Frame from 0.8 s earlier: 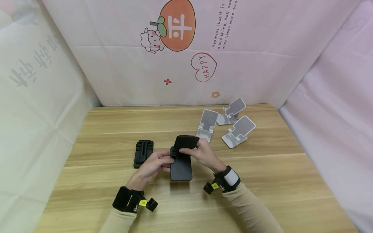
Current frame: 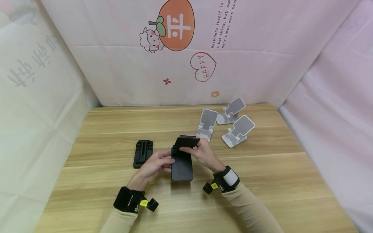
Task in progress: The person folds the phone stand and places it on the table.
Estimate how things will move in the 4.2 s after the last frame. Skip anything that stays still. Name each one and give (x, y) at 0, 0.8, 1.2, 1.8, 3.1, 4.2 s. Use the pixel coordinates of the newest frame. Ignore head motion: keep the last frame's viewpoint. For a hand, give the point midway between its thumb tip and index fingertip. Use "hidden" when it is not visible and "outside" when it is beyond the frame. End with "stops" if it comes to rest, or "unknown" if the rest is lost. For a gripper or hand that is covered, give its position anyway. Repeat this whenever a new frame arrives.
black folding phone stand: (182, 159) (182, 157) (180, 157) (179, 156) (176, 157) (173, 153)
left hand: (181, 157) (180, 155) (178, 154) (176, 154) (173, 152) (171, 151)
right hand: (183, 145) (187, 140) (192, 138) (193, 139) (186, 150) (181, 159)

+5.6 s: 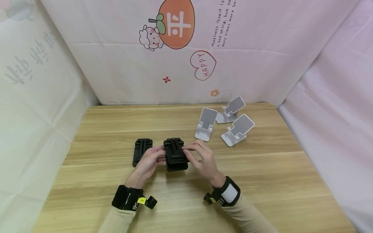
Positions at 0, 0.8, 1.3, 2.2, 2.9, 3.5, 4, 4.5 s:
right hand: (187, 151) (190, 144) (189, 143) (187, 147) stops

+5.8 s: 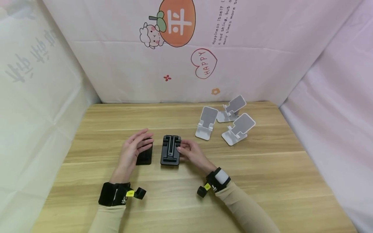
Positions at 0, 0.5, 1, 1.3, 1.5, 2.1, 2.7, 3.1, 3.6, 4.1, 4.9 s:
left hand: (150, 132) (143, 130) (144, 132) (147, 132) (148, 132) (150, 134) (151, 135) (152, 135) (154, 137) (157, 139) (160, 141)
right hand: (182, 145) (175, 144) (174, 144) (175, 145) (175, 144) (181, 139) (205, 120) (215, 115) (217, 114) (212, 115) (213, 115)

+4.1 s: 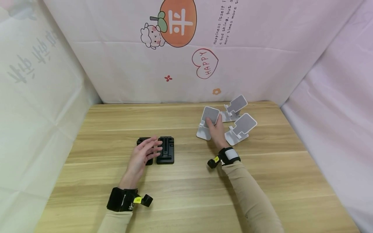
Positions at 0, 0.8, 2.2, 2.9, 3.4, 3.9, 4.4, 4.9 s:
white folding phone stand: (207, 123) (208, 124) (204, 124) (196, 131) (190, 138) (187, 143) stops
left hand: (159, 139) (161, 142) (175, 145) (177, 143) (179, 143) (181, 144) (180, 146) (180, 148)
right hand: (214, 115) (214, 116) (211, 115) (201, 121) (194, 130) (190, 134) (189, 135) (188, 137)

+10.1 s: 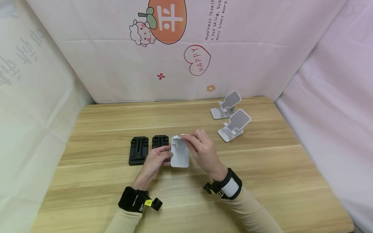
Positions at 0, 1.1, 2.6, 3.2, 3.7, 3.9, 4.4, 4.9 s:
left hand: (177, 150) (176, 148) (172, 146) (171, 145) stops
right hand: (186, 139) (182, 149) (175, 158) (182, 146) (189, 138) stops

